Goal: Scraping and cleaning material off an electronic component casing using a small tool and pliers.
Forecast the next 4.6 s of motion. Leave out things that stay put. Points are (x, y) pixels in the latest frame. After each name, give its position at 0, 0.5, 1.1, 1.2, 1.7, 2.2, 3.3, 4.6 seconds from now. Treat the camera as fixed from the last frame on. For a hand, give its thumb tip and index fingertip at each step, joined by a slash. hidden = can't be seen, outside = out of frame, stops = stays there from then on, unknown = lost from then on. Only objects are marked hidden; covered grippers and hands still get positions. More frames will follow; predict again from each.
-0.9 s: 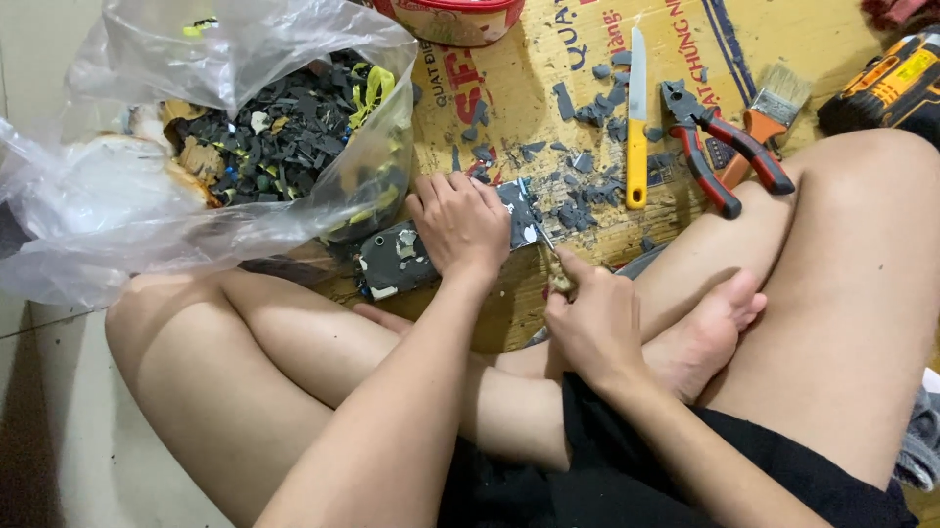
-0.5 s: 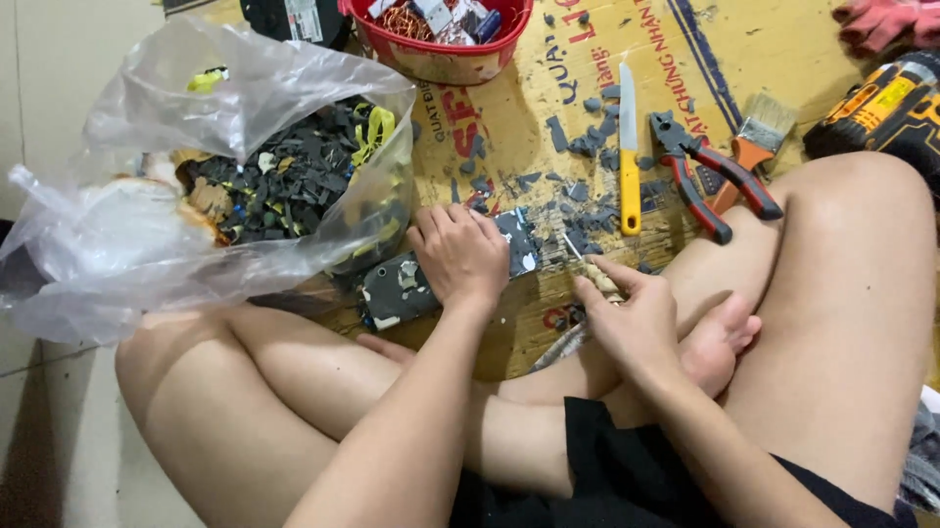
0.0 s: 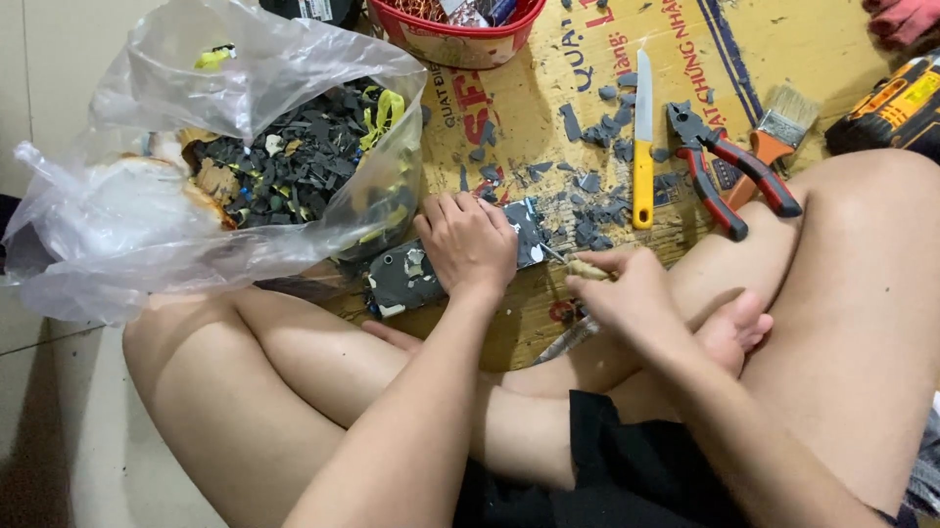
small screwdriver with beige handle: (579, 267) (559, 276) (581, 278) (575, 276) (585, 279) (592, 284) (559, 270) (588, 250)
right hand: (568, 284)/(575, 259) (569, 299)/(568, 261) (579, 303)/(577, 271) (581, 305)/(570, 267) (599, 309)/(595, 272) (589, 302)/(596, 274) (561, 306)/(569, 261) (592, 253)/(585, 250)

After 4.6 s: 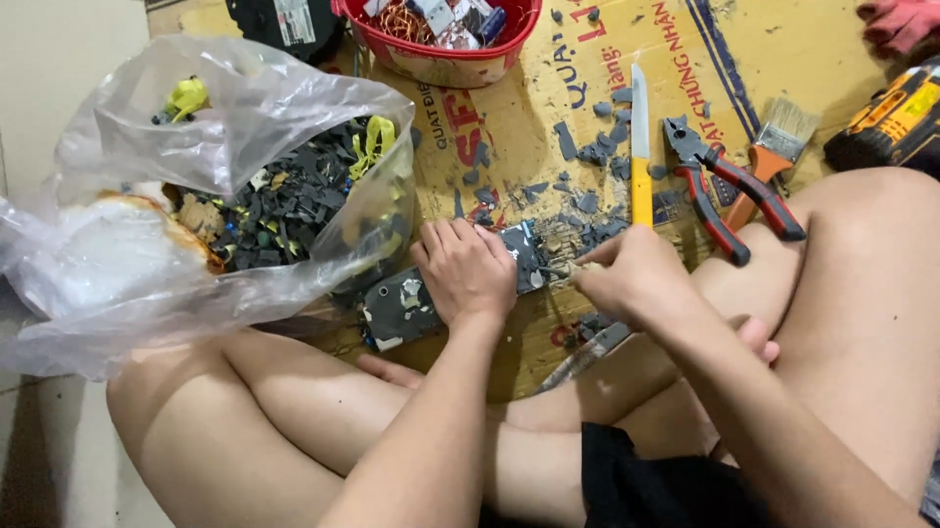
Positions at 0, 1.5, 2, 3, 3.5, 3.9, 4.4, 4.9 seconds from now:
small screwdriver with beige handle: (585, 268) (584, 303) (588, 305) (605, 296) (587, 311) (583, 290) (616, 266) (588, 278)
right hand: (588, 273)/(582, 267) (574, 322)/(575, 299) (582, 323)/(589, 291) (602, 315)/(615, 291) (592, 330)/(591, 305) (594, 293)/(580, 298) (623, 274)/(616, 267) (593, 287)/(589, 272)

